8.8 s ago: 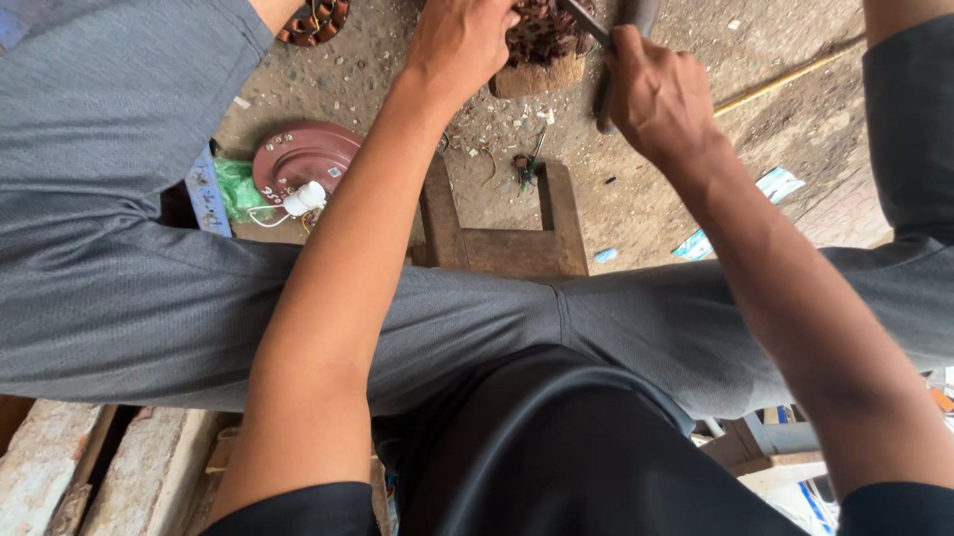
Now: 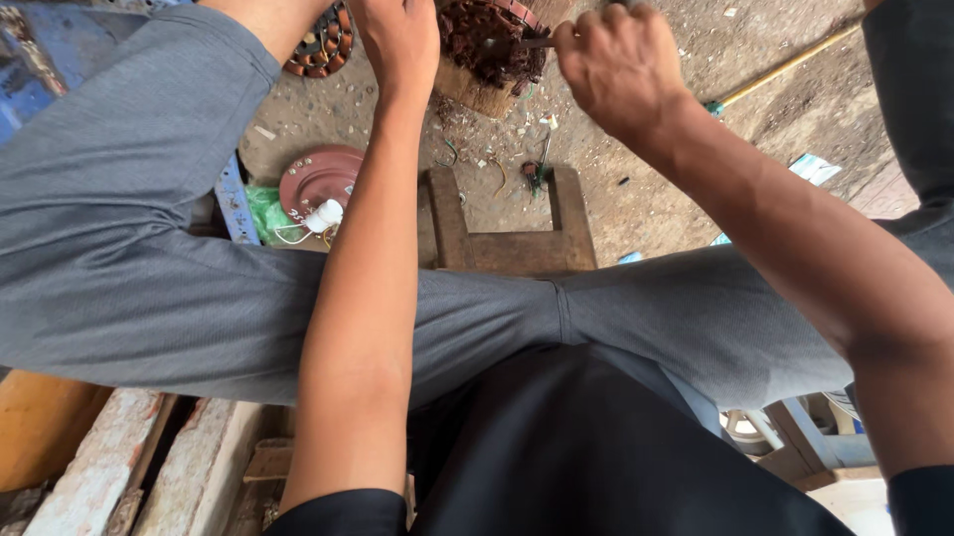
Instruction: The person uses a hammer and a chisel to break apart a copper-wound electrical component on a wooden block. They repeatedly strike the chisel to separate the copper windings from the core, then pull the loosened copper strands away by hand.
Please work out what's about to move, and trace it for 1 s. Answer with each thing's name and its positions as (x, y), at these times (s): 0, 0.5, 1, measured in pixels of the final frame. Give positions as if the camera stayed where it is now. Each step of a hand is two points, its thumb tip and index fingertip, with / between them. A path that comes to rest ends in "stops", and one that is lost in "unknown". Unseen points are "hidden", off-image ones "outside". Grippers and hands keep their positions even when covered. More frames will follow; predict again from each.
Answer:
metal chisel: (549, 42) (542, 53) (535, 63)
copper-wound motor core: hidden (463, 23) (457, 43)
right hand: (587, 52)/(591, 45) (551, 39)/outside (604, 25)/(666, 15)

